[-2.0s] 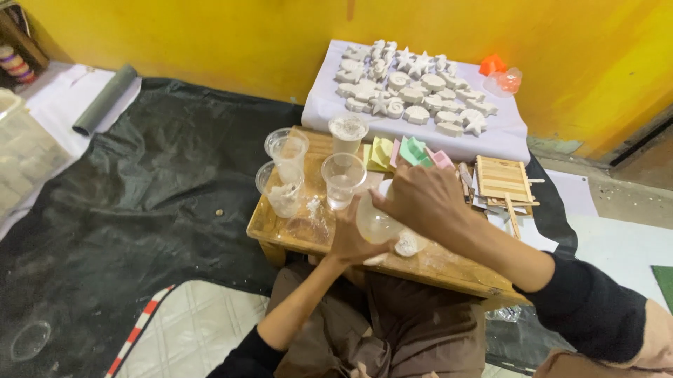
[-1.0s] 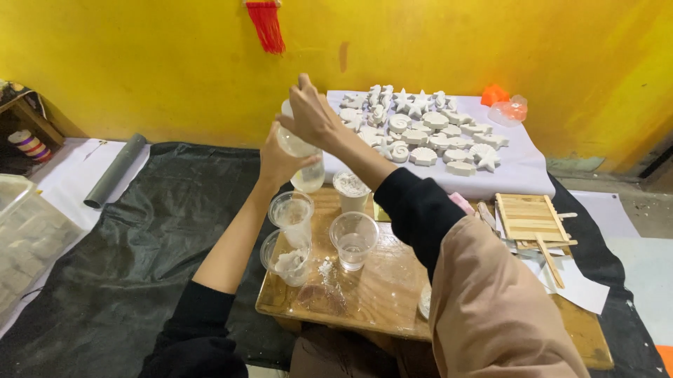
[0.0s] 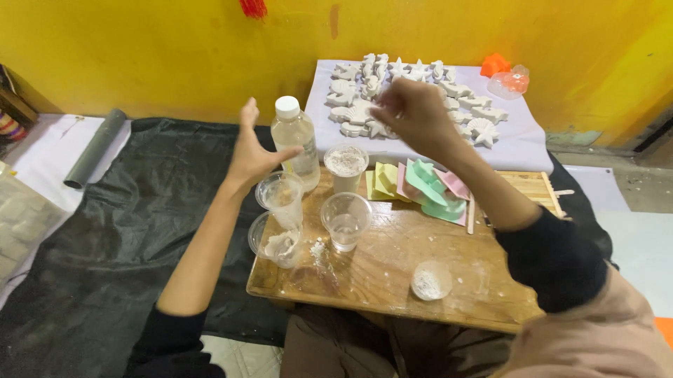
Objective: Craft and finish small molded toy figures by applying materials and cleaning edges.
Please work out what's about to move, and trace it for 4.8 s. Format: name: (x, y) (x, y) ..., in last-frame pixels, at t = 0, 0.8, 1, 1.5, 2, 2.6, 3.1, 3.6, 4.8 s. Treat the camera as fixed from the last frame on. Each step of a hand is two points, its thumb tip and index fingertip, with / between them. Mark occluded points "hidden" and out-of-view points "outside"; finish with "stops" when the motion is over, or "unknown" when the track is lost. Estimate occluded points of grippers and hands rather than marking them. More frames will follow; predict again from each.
clear plastic cup of water: (346, 220) (335, 227) (337, 232) (381, 261) (390, 276) (388, 280) (393, 273) (392, 271) (357, 242)
small plastic mixing cup with plaster: (430, 281) (416, 290) (417, 281) stops
left hand: (304, 151)/(253, 98) (362, 233)/(314, 212) (364, 237)/(325, 211) (400, 287)/(384, 233) (397, 298)/(397, 254) (396, 307)/(398, 258) (396, 307)/(397, 255) (393, 306)/(397, 255) (377, 264)/(366, 218)
right hand: (368, 118)/(381, 109) (398, 308)/(442, 272) (397, 295)/(442, 257) (425, 319)/(423, 302) (372, 319)/(394, 284) (375, 323)/(398, 287) (375, 321)/(398, 288) (373, 320)/(399, 287) (402, 343)/(400, 323)

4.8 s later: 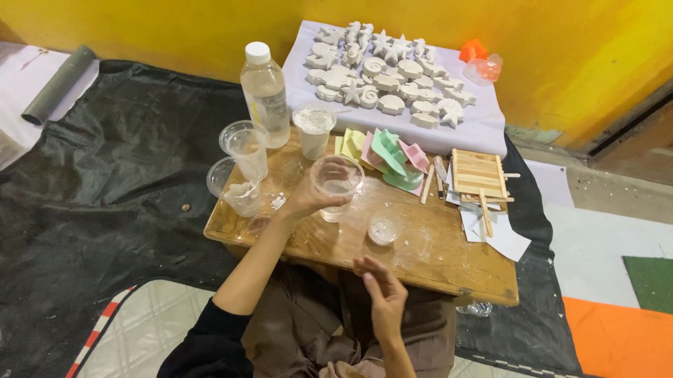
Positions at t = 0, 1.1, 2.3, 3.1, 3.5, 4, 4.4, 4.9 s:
clear plastic cup of water: (336, 186) (303, 167) stops
plaster-coated stirring tool with dark handle: hidden (241, 188) (405, 223) (324, 215) (225, 192) (226, 199) (228, 205) (228, 205)
wooden craft stick: (440, 171) (440, 171) (440, 171) (440, 171) (440, 171) (440, 177) (435, 186) (436, 190)
left hand: (352, 203)/(347, 164) (300, 225)/(275, 216) (295, 225)/(271, 217) (329, 232)/(336, 231) (216, 201)/(207, 213) (238, 189)/(228, 188) (351, 227)/(348, 229) (392, 268)/(376, 223)
right hand: (366, 275)/(366, 259) (243, 193)/(251, 184) (442, 220)/(441, 224) (394, 249)/(400, 241) (438, 201)/(441, 201) (439, 198)/(443, 203) (436, 206)/(438, 206) (445, 201)/(449, 205)

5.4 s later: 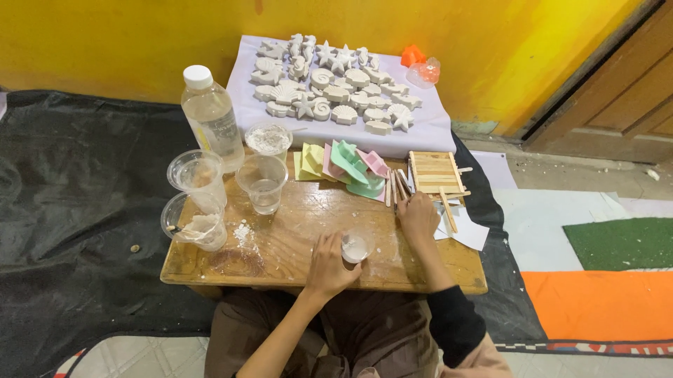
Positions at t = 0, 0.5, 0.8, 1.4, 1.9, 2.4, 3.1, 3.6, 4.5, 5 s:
small plastic mixing cup with plaster: (354, 248) (351, 252) (352, 253) (353, 256) (351, 264) stops
wooden craft stick: (401, 187) (400, 213) (413, 225) (384, 245) (368, 255) (354, 259) (355, 250) (362, 262) (359, 249) (365, 257)
right hand: (405, 203)/(409, 207) (423, 224)/(417, 219) (423, 245)/(419, 245) (407, 252)/(413, 260) (373, 258)/(382, 259) (364, 262)/(366, 264) (375, 245)/(372, 248) (376, 255)/(377, 258) (371, 244)/(369, 250) (376, 250)/(376, 255)

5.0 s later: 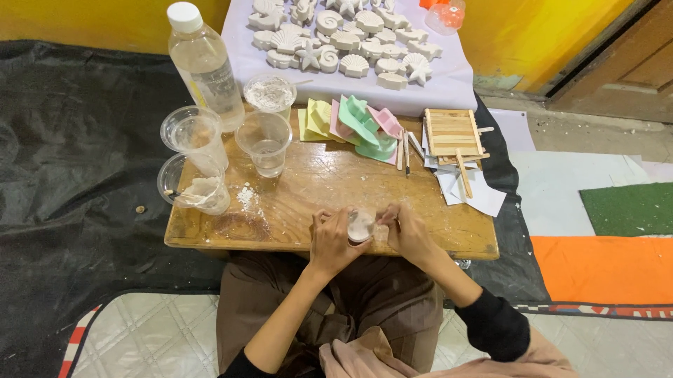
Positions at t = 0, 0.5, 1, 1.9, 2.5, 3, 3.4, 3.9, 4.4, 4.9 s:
wooden craft stick: (374, 223) (374, 230) (372, 230) (374, 225) (376, 222) (370, 213) (360, 220) (368, 221) (371, 234) (368, 234)
right hand: (385, 214)/(384, 219) (385, 218)/(383, 223) (382, 217)/(382, 222) (365, 213)/(363, 219) (384, 215)/(384, 219) (375, 207)/(373, 210) (367, 211)/(367, 215) (371, 219)/(370, 223) stops

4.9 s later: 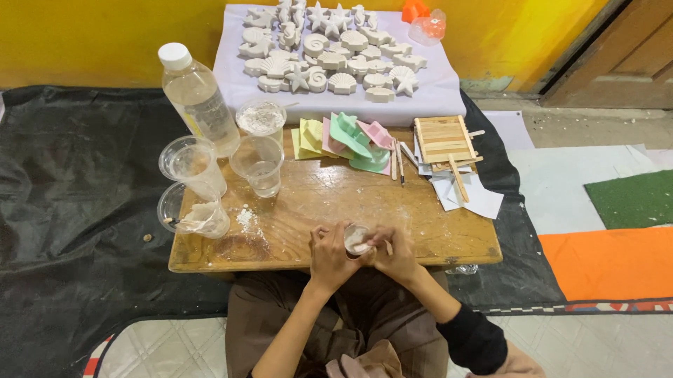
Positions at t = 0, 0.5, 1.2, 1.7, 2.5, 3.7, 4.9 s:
wooden craft stick: (365, 245) (367, 247) (356, 227) (355, 228) (368, 240) (362, 235) (369, 249)
left hand: (371, 251)/(352, 225) (370, 254)/(353, 226) (368, 253)/(351, 227) (369, 251)/(351, 225) (369, 254)/(351, 225) (368, 257)/(349, 226) (360, 264)/(350, 224)
right hand: (369, 230)/(369, 236) (370, 233)/(371, 238) (366, 220)/(364, 225) (365, 223)/(362, 229) (371, 225)/(371, 234) (372, 226)/(371, 233) (387, 231)/(387, 239)

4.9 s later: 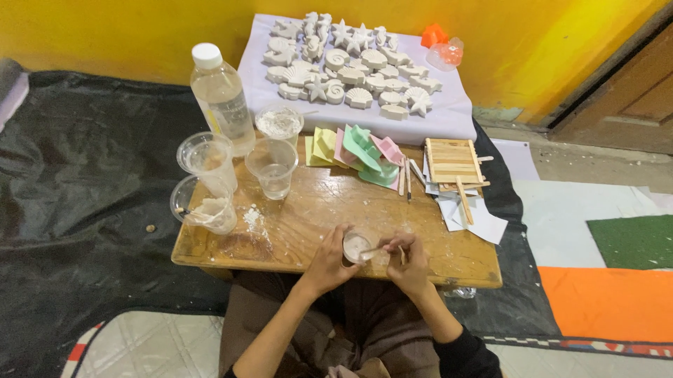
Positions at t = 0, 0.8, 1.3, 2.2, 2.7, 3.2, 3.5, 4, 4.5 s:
wooden craft stick: (372, 252) (371, 239) (362, 236) (379, 249) (379, 246) (367, 240) (375, 252) (378, 248) (366, 239)
right hand: (392, 237)/(391, 244) (386, 231)/(382, 238) (373, 231)/(370, 236) (379, 243)/(380, 248) (384, 238)/(385, 243) (380, 229)/(379, 234) (379, 244)/(379, 249) (385, 241)/(383, 245) (375, 232)/(373, 236)

